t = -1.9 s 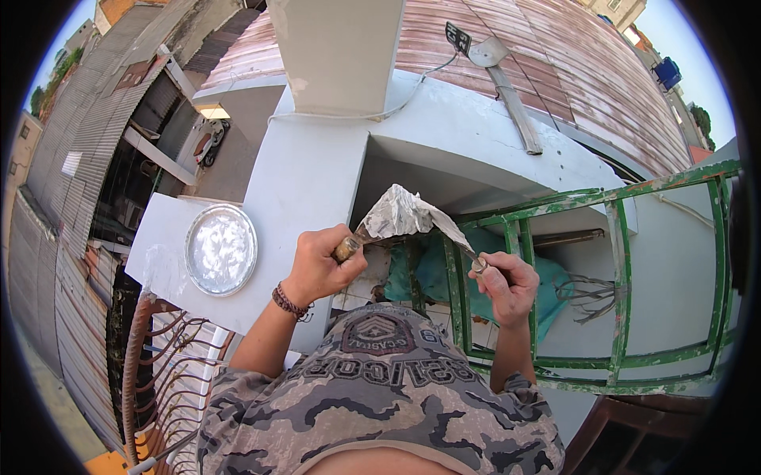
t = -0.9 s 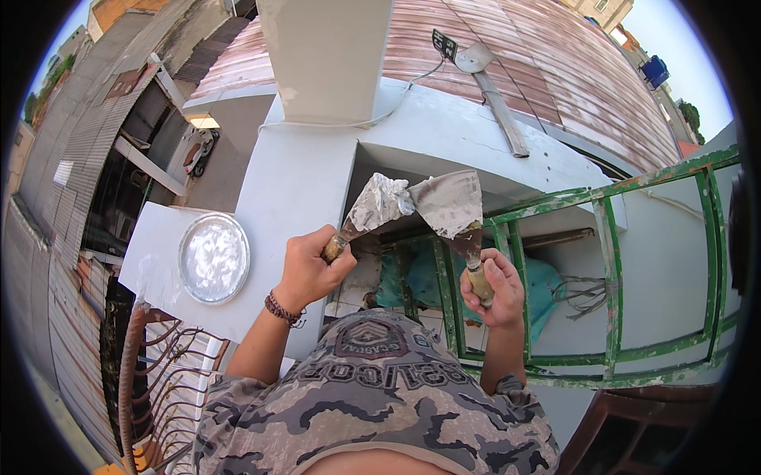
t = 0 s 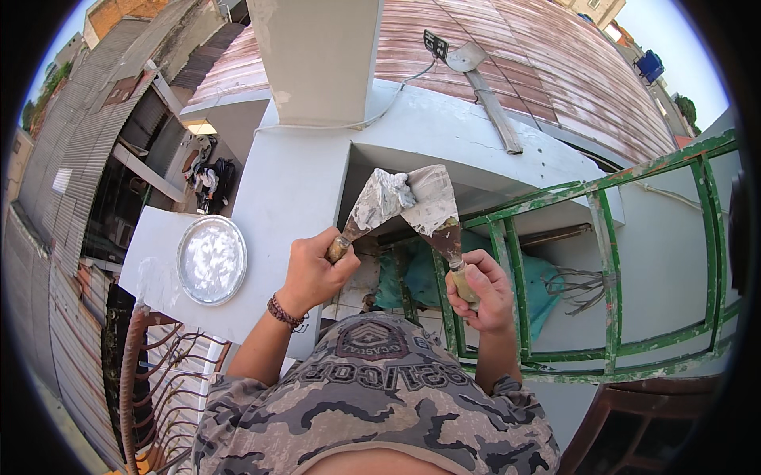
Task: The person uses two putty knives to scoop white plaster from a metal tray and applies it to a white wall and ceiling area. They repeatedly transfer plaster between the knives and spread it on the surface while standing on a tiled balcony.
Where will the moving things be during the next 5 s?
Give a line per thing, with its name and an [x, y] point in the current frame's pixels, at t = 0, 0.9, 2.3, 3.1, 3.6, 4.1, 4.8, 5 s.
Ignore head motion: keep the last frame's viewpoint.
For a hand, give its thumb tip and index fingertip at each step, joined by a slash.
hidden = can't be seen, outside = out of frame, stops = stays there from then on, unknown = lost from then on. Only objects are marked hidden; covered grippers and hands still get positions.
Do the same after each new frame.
narrow putty knife with wooden handle: [359, 222] [352, 198] [362, 210] [355, 207] [355, 191] [376, 183] [343, 195] [333, 197]
wide putty knife with wooden handle: [445, 234] [441, 237] [412, 233] [406, 237] [483, 210] [526, 172] [438, 214] [438, 215]
left hand: [352, 250]/[337, 253] [357, 232]/[344, 228] [358, 242]/[347, 237] [355, 236]/[343, 232] [370, 215]/[362, 221] [384, 207]/[378, 211] [334, 237]/[331, 227] [323, 242]/[319, 233]
right hand: [474, 268]/[461, 258] [459, 282]/[470, 257] [434, 259]/[441, 241] [429, 262]/[437, 242] [504, 240]/[494, 234] [539, 198]/[526, 193] [466, 238]/[447, 235] [473, 240]/[452, 237]

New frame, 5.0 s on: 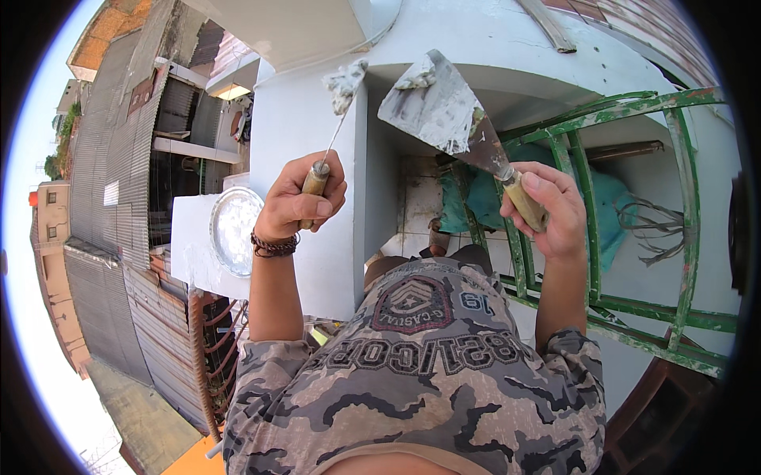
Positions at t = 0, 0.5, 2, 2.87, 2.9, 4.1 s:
narrow putty knife with wooden handle: [329, 146] [329, 156] [413, 110] [410, 115] [413, 115] [422, 110]
wide putty knife with wooden handle: [477, 142] [463, 147] [514, 9] [523, 19] [522, 17] [526, 11]
left hand: [324, 207]/[324, 193] [320, 226]/[319, 212] [422, 140]/[414, 143] [421, 145]/[411, 149] [423, 145]/[413, 149] [429, 143]/[417, 147]
right hand: [528, 176]/[500, 171] [520, 179]/[493, 174] [518, 24]/[527, 25] [532, 32]/[538, 35] [532, 34]/[538, 35] [539, 23]/[546, 23]

